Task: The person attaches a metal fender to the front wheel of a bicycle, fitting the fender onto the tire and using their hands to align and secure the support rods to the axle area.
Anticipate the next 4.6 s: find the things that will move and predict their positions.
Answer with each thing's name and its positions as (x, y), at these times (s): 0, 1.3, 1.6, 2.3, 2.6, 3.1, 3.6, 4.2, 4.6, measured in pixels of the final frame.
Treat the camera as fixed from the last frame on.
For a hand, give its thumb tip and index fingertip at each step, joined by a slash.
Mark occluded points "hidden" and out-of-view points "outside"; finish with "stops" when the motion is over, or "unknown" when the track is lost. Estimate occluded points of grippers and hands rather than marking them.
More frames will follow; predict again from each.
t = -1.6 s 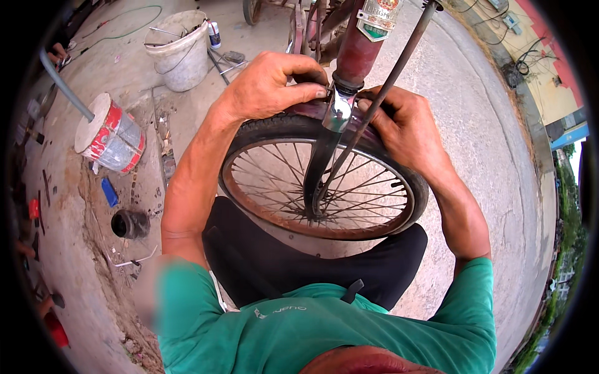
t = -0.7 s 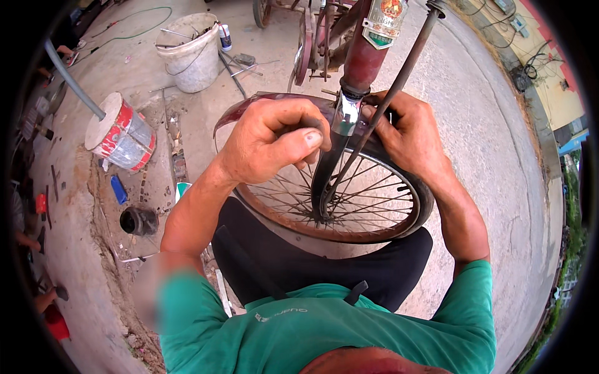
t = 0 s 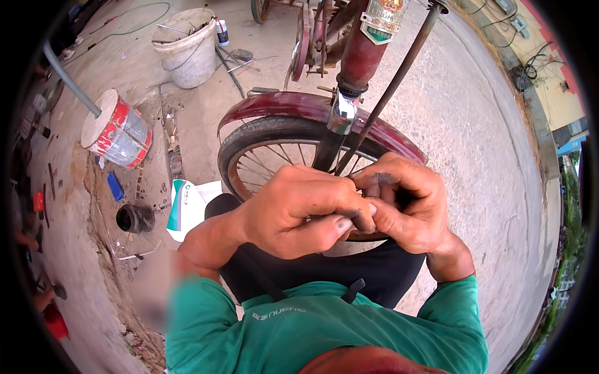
maroon metal fender: (318, 108) (319, 110) (320, 108) (317, 112) (319, 112) (382, 132) (382, 132) (315, 107) (314, 108)
left hand: (341, 219)/(359, 224) (304, 87)/(302, 82) (309, 90)/(308, 85) (320, 94)/(325, 81) (320, 93)/(326, 78) (367, 191)/(371, 167) (356, 207)/(375, 195) (308, 79)/(305, 78) (308, 84)/(307, 85)
right hand: (365, 213)/(357, 182) (395, 133)/(398, 120) (379, 116)/(381, 108) (368, 108)/(371, 103) (365, 106)/(369, 95) (454, 145)/(390, 144) (449, 147)/(363, 139) (373, 110)/(374, 100) (364, 106)/(367, 94)

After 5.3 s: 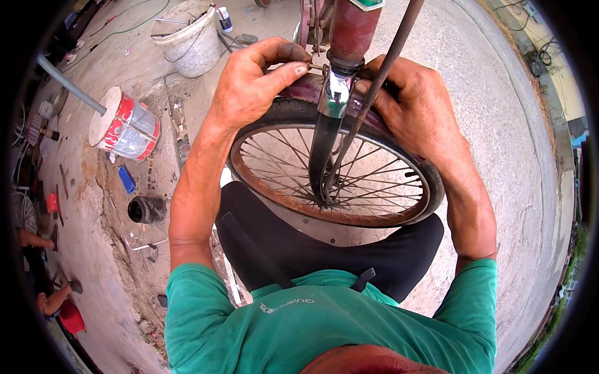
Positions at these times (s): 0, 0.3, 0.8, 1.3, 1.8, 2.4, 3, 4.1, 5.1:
left hand: (302, 66)/(305, 59) (302, 66)/(305, 63) (299, 58)/(303, 62) (300, 67)/(308, 56) (307, 71)/(313, 59) (300, 64)/(307, 59) (302, 57)/(310, 56) (307, 68)/(311, 64) (313, 68)/(317, 61)

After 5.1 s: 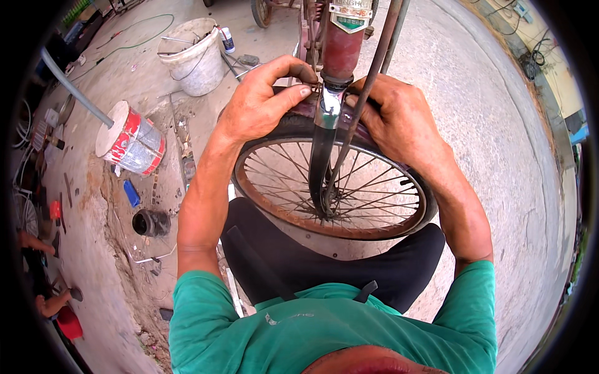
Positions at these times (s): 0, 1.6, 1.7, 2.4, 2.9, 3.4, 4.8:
maroon metal fender: (306, 107) (293, 107) (290, 110) (325, 97) (321, 97) (314, 99) (313, 103)
small metal nut: (314, 89) (302, 88) (299, 90) hidden hidden hidden hidden
left hand: (308, 85)/(312, 79) (303, 89)/(307, 81) (299, 90)/(304, 82) (324, 90)/(326, 80) (323, 85)/(323, 79) (318, 85)/(317, 78) (318, 87)/(319, 80)
right hand: (357, 99)/(359, 96) (351, 97)/(354, 95) (348, 96)/(352, 94) (367, 88)/(365, 82) (363, 86)/(361, 80) (360, 91)/(358, 84) (359, 96)/(358, 87)

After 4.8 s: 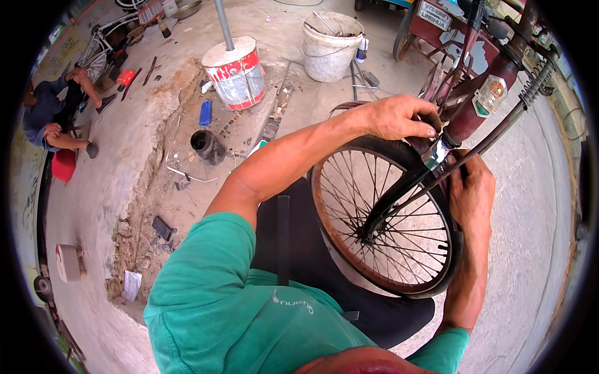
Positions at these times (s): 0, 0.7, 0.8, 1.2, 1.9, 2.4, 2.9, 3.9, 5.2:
right hand: (454, 160)/(456, 154) (455, 161)/(456, 156) (455, 160)/(457, 157) (454, 160)/(459, 158) (441, 187)/(452, 169) (431, 193)/(447, 164) (441, 196)/(454, 158) (446, 194)/(454, 157) (445, 195)/(454, 158)

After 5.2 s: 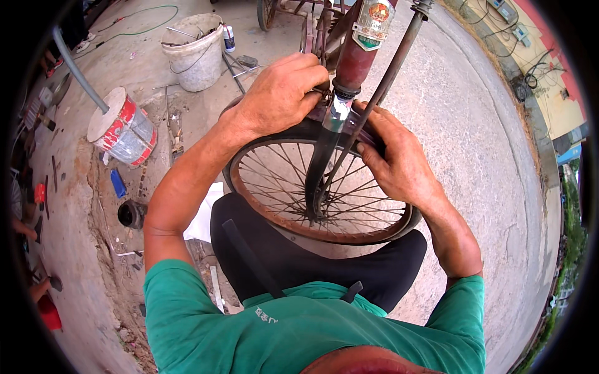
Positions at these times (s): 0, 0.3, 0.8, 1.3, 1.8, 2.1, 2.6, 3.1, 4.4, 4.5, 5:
maroon metal fender: (317, 112) (314, 111) (306, 105) (304, 100) (315, 101) (303, 94) (248, 114) (245, 105) hidden hidden (359, 106)
spoked bicycle wheel with black tire: (320, 185) (320, 185) (320, 185) (320, 185) (325, 187) (323, 192) (313, 214) (288, 225) (263, 220) (273, 220) (314, 209)
left hand: (318, 93)/(324, 79) (315, 94)/(320, 83) (260, 76)/(260, 65) (218, 127)/(218, 120) (213, 139)/(204, 140) (224, 158)/(211, 150) (258, 153)/(258, 151) (253, 180)/(252, 173) (271, 196)/(266, 184) (271, 195)/(265, 184) (266, 190)/(260, 176)
right hand: (370, 145)/(361, 104) (370, 145)/(360, 105) (368, 145)/(362, 107) (366, 145)/(362, 108) (410, 171)/(401, 147) (401, 191)/(387, 160) (377, 240)/(363, 184) (351, 257)/(347, 199) (311, 188)/(305, 190) (312, 188)/(305, 189) (318, 186)/(309, 191)

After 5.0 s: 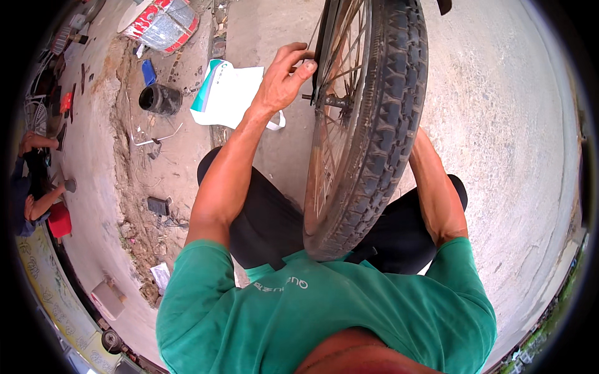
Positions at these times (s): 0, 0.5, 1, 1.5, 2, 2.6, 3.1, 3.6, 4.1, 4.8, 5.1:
maroon metal fender: (445, 6) outside hidden hidden hidden hidden outside outside outside outside outside
spoked bicycle wheel with black tire: (363, 117) (373, 112) (368, 120) (309, 106) (308, 104) (326, 115) (378, 109) (380, 110) (390, 113) (387, 115) (378, 114)
left hand: (310, 63)/(306, 51) (329, 43)/(326, 54) (323, 34)/(324, 53) (288, 125)/(305, 130) (288, 145)/(304, 144) (332, 33)/(333, 48) (336, 16)/(331, 37) (346, 22)/(330, 42) (341, 27)/(329, 49) (318, 71)/(317, 81) (306, 76)/(305, 88)
right hand: (376, 85)/(364, 89) (381, 98)/(374, 93) (368, 102)/(367, 93) (364, 99)/(362, 99) (352, 105)/(352, 104) (356, 98)/(364, 92) (372, 72)/(371, 85) (368, 68)/(379, 81) (364, 66)/(377, 83) (358, 64)/(377, 78) (350, 65)/(371, 77)

